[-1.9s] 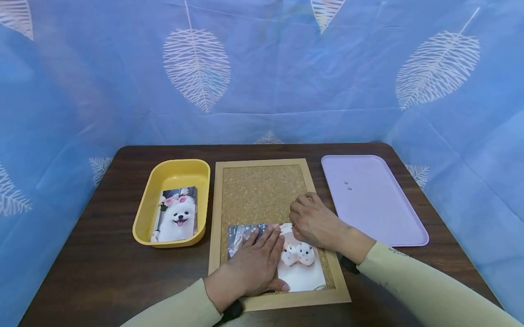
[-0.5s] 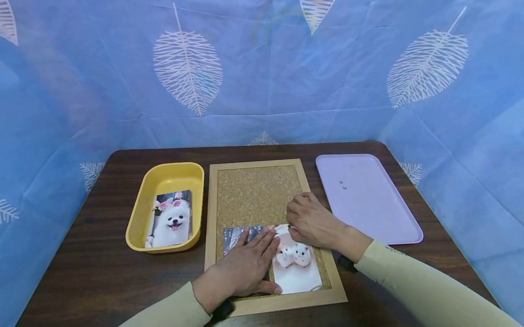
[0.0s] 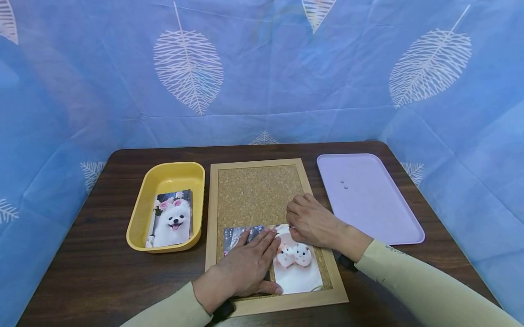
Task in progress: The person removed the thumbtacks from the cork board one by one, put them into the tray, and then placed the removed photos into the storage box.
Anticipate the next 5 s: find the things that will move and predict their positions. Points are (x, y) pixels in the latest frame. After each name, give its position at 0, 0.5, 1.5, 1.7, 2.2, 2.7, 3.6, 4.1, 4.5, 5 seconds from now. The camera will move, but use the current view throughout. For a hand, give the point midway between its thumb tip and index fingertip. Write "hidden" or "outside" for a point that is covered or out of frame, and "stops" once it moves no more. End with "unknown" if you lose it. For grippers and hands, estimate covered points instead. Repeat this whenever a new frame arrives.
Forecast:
right hand: (300, 225) (299, 223) (355, 188) (364, 190) (366, 191) (356, 187) (308, 223) stops

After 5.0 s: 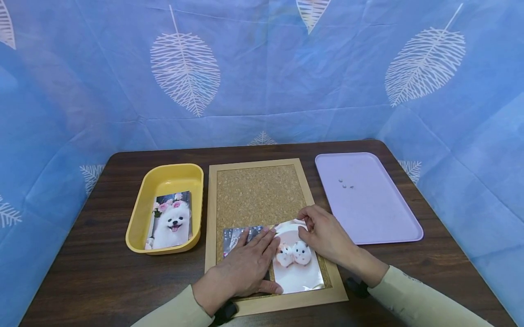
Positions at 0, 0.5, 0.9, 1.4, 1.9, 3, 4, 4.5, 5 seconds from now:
photo of two white hamsters: (296, 255) (295, 255) (295, 256) (296, 255) (296, 255) (288, 237) (248, 195) (209, 189) (187, 191)
right hand: (306, 224) (305, 226) (305, 229) (304, 228) (305, 227) (301, 210) (266, 170) (225, 164) (204, 165)

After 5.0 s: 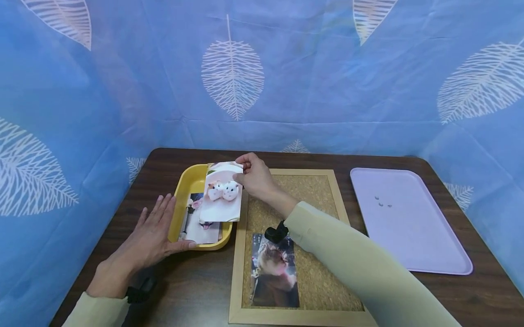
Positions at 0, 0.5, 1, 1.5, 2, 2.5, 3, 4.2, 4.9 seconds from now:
photo of two white hamsters: (223, 192) (199, 203) (195, 210) (199, 216) (198, 216) (201, 215) (205, 219) stops
right hand: (241, 169) (217, 179) (211, 187) (212, 195) (211, 196) (210, 199) (211, 190) (218, 185) (245, 186)

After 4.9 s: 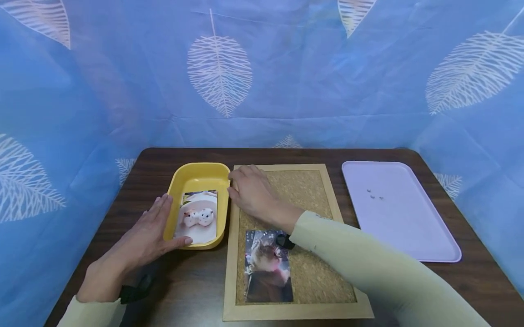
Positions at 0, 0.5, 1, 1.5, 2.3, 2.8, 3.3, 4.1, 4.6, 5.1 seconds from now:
left hand: (189, 217) (236, 231) (269, 267) (268, 268) unknown
right hand: (235, 183) (289, 186) (297, 209) (286, 221) (274, 230) stops

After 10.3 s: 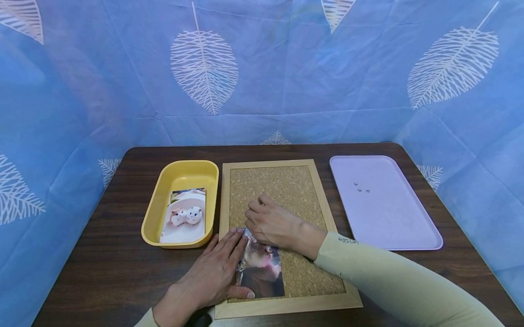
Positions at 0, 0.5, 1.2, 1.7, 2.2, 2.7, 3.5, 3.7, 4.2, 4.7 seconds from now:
right hand: (260, 226) (260, 226) (260, 225) (260, 221) (287, 203) (347, 204) (374, 209) (376, 209) (367, 207) (320, 230)

